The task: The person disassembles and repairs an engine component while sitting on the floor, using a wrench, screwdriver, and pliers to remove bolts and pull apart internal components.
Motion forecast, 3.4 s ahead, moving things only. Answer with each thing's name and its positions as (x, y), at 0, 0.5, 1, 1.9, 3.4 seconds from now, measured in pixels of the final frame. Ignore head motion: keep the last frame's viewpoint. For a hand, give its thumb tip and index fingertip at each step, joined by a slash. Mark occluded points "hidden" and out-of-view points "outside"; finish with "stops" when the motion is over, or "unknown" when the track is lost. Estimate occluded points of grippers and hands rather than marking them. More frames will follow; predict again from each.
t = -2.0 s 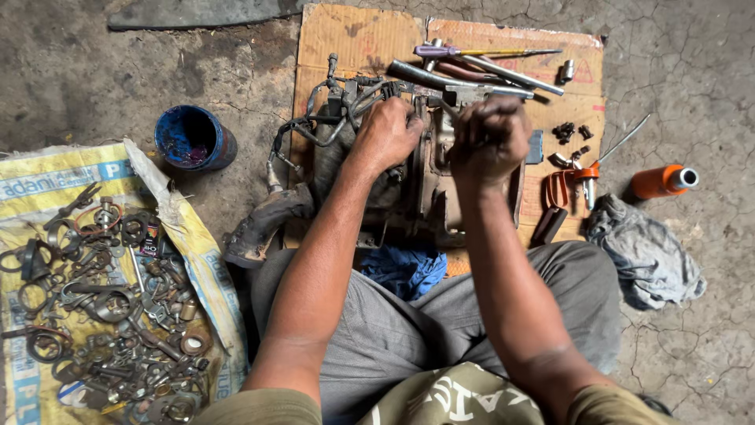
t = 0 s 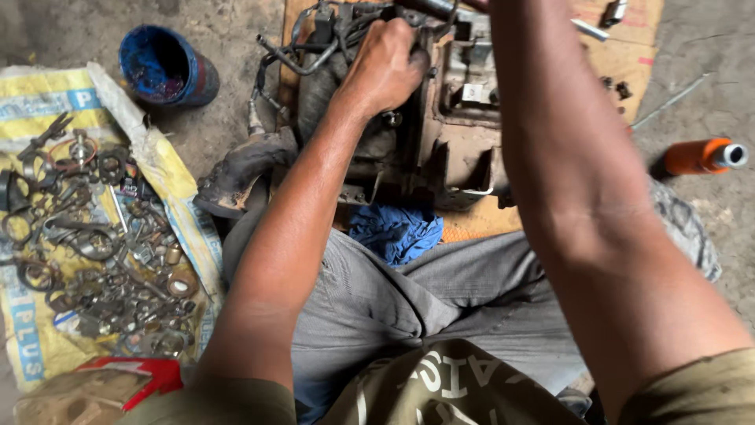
long offset ring spanner: hidden hidden outside outside (499, 16)
rusty metal engine component with cables: (407, 112) (410, 113) (411, 100) (401, 94) (418, 91)
left hand: (412, 57)/(397, 68) (428, 60)/(408, 51) (420, 56)/(403, 57) (388, 76)/(380, 10) (428, 22)/(410, 38)

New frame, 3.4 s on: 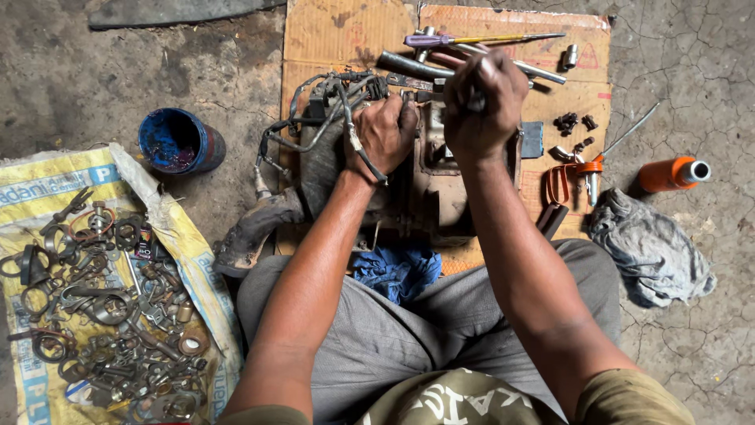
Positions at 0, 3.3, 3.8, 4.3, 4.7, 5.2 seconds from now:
long offset ring spanner: (470, 104) hidden (550, 220) (545, 237) (539, 233) (492, 194)
short steel spanner: (407, 104) (388, 136) (370, 170) (394, 125) (388, 100) hidden
left hand: (411, 105)/(397, 117) (391, 143)/(380, 137) (374, 188)/(359, 189) (387, 128)/(381, 128) (389, 107)/(376, 126) (398, 98)/(381, 120)
right hand: (490, 71)/(479, 79) (515, 56)/(510, 84) (580, 213)/(566, 207) (573, 233)/(559, 228) (560, 227)/(545, 221) (500, 203)/(493, 185)

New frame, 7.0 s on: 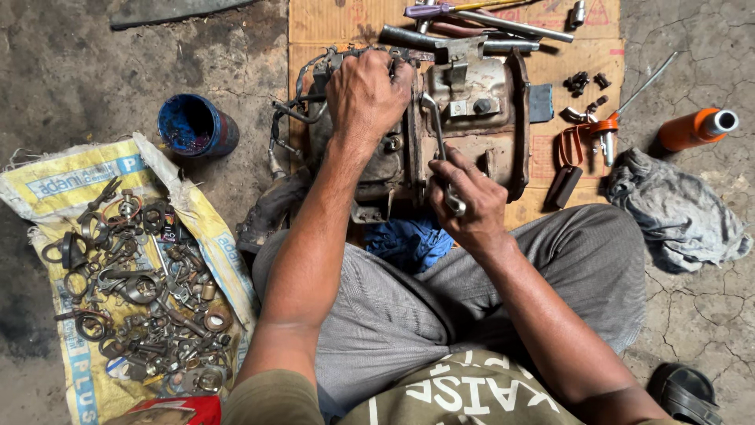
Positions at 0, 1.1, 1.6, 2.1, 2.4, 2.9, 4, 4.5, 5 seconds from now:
long offset ring spanner: (441, 148) (457, 82) (457, 75) (457, 69) (462, 119) (442, 132) hidden hidden (446, 73)
short steel spanner: hidden hidden hidden hidden hidden (371, 90) (365, 96) (362, 99) (361, 105)
rusty metal engine component with cables: (415, 132) (410, 134) (412, 137) (414, 140) (411, 146) (411, 146) (395, 123) (396, 122) (396, 133)
left hand: (401, 64)/(385, 90) (411, 86)/(400, 105) (409, 92)/(400, 108) (410, 91)/(394, 105) (404, 87)/(393, 106) (404, 90)/(396, 99) (389, 80)/(393, 78) (388, 92)/(393, 91) (389, 93)/(387, 82)
right hand: (437, 182)/(437, 164) (455, 79)/(456, 75) unknown

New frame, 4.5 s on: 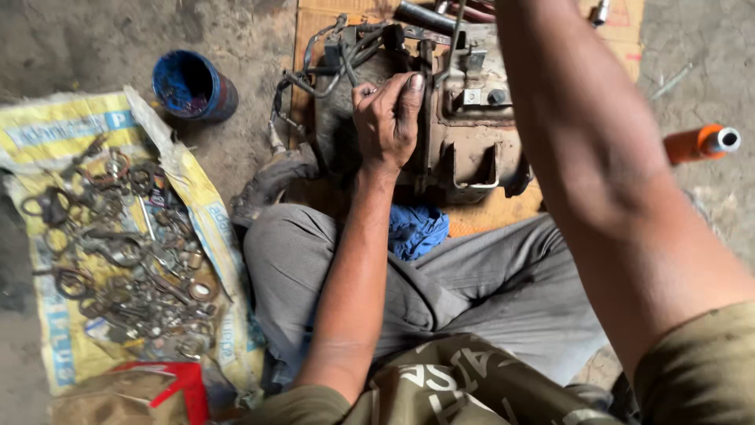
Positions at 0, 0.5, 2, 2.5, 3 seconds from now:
left hand: (414, 84)/(417, 82) (414, 85)/(411, 70) (412, 73)/(413, 55) (423, 78)/(428, 84) (411, 75)/(416, 75)

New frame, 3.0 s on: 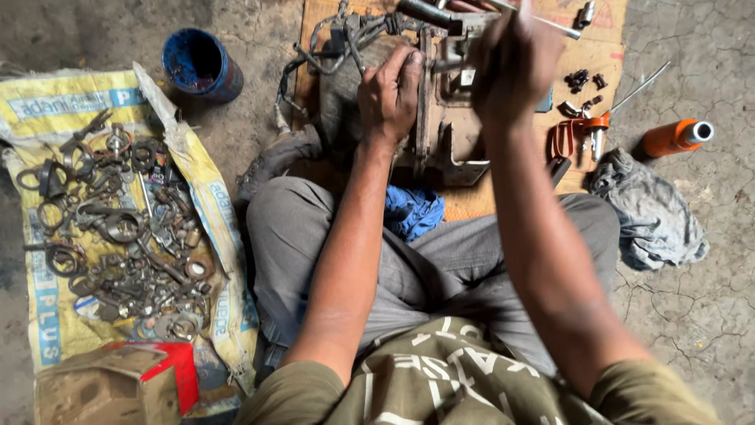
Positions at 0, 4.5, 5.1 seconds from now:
rusty metal engine component with cables: (422, 100) (425, 102) (438, 98)
left hand: (415, 56)/(419, 59) (418, 74)/(415, 73) (413, 46)/(407, 38)
right hand: (519, 18)/(506, 54) (519, 68)/(512, 85) (588, 95)/(584, 115)

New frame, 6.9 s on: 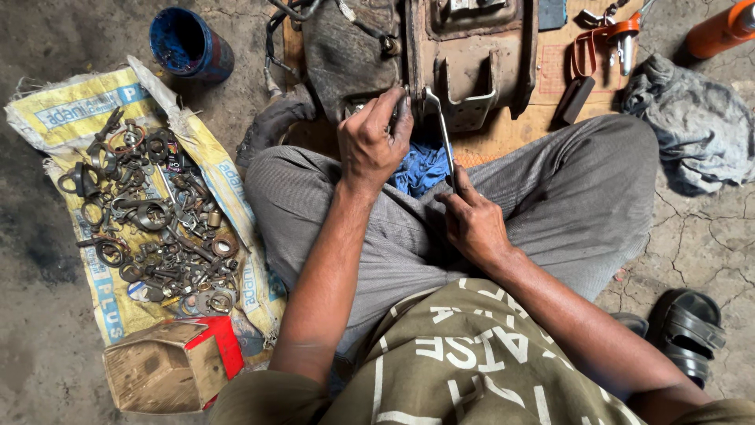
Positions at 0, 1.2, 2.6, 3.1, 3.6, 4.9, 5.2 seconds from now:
short steel spanner: (375, 103) (410, 123) (398, 117) (415, 110) (413, 103) stops
left hand: (404, 100)/(392, 88) (428, 134)/(403, 98) (416, 121)/(408, 92) (415, 117)/(407, 90) (418, 115)/(406, 86) (413, 104)/(404, 83) (417, 101)/(404, 82)

